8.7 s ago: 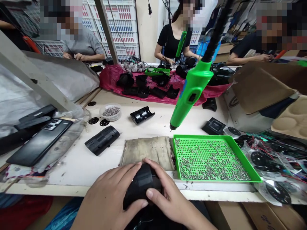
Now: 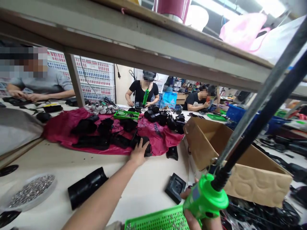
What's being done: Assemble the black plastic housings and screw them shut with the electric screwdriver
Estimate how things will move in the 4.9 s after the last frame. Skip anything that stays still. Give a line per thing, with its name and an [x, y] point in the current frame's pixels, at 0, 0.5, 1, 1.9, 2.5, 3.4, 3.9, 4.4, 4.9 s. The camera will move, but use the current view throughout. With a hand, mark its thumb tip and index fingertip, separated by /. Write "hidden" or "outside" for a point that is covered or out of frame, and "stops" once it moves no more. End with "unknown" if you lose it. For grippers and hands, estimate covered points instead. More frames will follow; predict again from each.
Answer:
green electric screwdriver: [205, 199] [178, 191] [178, 191] [154, 206] [132, 186] outside [144, 212] [137, 205] [130, 229]
black cylindrical housing with bracket and cord: [143, 145] [80, 175] hidden hidden outside outside outside outside outside
left hand: [151, 158]/[149, 142] [54, 178]/[73, 173] unknown

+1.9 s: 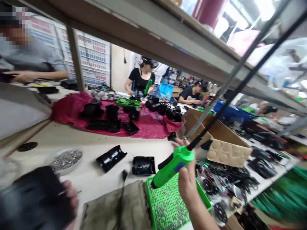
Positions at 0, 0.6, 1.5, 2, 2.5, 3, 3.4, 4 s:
green electric screwdriver: [173, 165] [158, 153] [185, 170] [176, 162] [167, 162] [172, 169] [178, 177] [161, 166]
black cylindrical housing with bracket and cord: hidden [97, 208] [101, 218] [102, 213] [104, 212] [107, 210] [106, 211] [108, 216]
right hand: [182, 170]/[184, 148] [163, 160]/[152, 140] [165, 176]/[155, 158] [150, 173]/[143, 156] [147, 169]/[141, 159] unknown

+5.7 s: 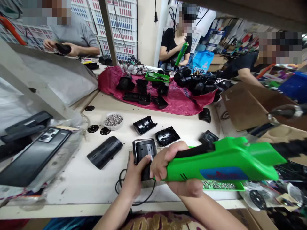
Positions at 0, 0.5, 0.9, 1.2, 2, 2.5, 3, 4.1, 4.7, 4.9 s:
green electric screwdriver: [218, 163] [242, 158] [206, 143] [224, 154] [251, 143] [203, 128] stops
black cylindrical housing with bracket and cord: [145, 158] [145, 161] [146, 164] [145, 163] [139, 164] [137, 162] [138, 162] [135, 164] [128, 164] [126, 165]
black curved housing cover: hidden hidden hidden hidden hidden hidden hidden [153, 155] [158, 139] [161, 137]
left hand: [148, 154]/[143, 148] [149, 156]/[139, 145] [150, 158]/[143, 149] [148, 158]/[141, 148] [137, 157]/[135, 151] [133, 158]/[136, 151] [123, 154]/[135, 149] [120, 151]/[138, 149] [121, 153]/[133, 150] [122, 154]/[133, 149]
right hand: [203, 193]/[172, 161] [216, 172]/[191, 138] [193, 159]/[171, 138] [206, 175]/[181, 137] [241, 153]/[210, 129] [188, 133]/[182, 123] [135, 178]/[146, 144] [140, 166]/[143, 149] [150, 148]/[155, 138] [154, 145]/[164, 131]

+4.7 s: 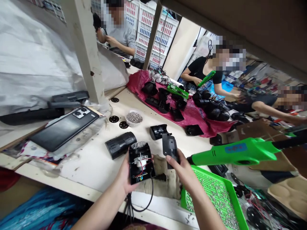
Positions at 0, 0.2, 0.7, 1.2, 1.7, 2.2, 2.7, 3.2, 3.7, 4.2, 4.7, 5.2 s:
black cylindrical housing with bracket and cord: [141, 164] [138, 163] [137, 162] [139, 158] [139, 158] [137, 163] [150, 161] [153, 155] [149, 150] stops
left hand: [136, 150]/[149, 151] [137, 152]/[148, 150] [136, 154]/[147, 148] [133, 149]/[142, 140] [129, 149]/[142, 140] [126, 149]/[141, 146] [143, 148]/[154, 152] [150, 173]/[156, 165] [149, 164]/[151, 159] [147, 172]/[152, 167] [149, 172]/[153, 168] [147, 169]/[150, 168]
right hand: [167, 154]/[169, 147] [168, 153]/[178, 143] [166, 158]/[169, 146] [142, 202]/[146, 174] [155, 179]/[149, 165] [172, 167]/[165, 166] [157, 179]/[158, 161] [158, 168]/[156, 156] [148, 188]/[151, 183] [166, 174]/[161, 164] [162, 166]/[159, 168] [162, 166]/[158, 168]

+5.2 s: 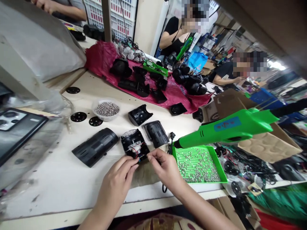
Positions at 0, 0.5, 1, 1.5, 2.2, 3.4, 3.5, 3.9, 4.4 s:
black cylindrical housing with bracket and cord: [135, 146] [136, 146] [137, 145] [141, 148] [140, 149] [139, 150] [138, 151] [129, 155] [130, 158]
left hand: [136, 166]/[140, 162] [138, 165]/[141, 160] [137, 164]/[142, 160] [132, 166]/[144, 162] [129, 167]/[142, 163] [135, 173]/[142, 164] [129, 170]/[132, 160] [112, 154]/[123, 143] [112, 155]/[126, 146]
right hand: [152, 156]/[148, 160] [149, 154]/[148, 160] [153, 157]/[151, 159] [152, 154]/[154, 157] [151, 148]/[151, 153] [151, 155]/[151, 164] [152, 155]/[151, 165] [156, 146]/[155, 135] [158, 143]/[164, 131]

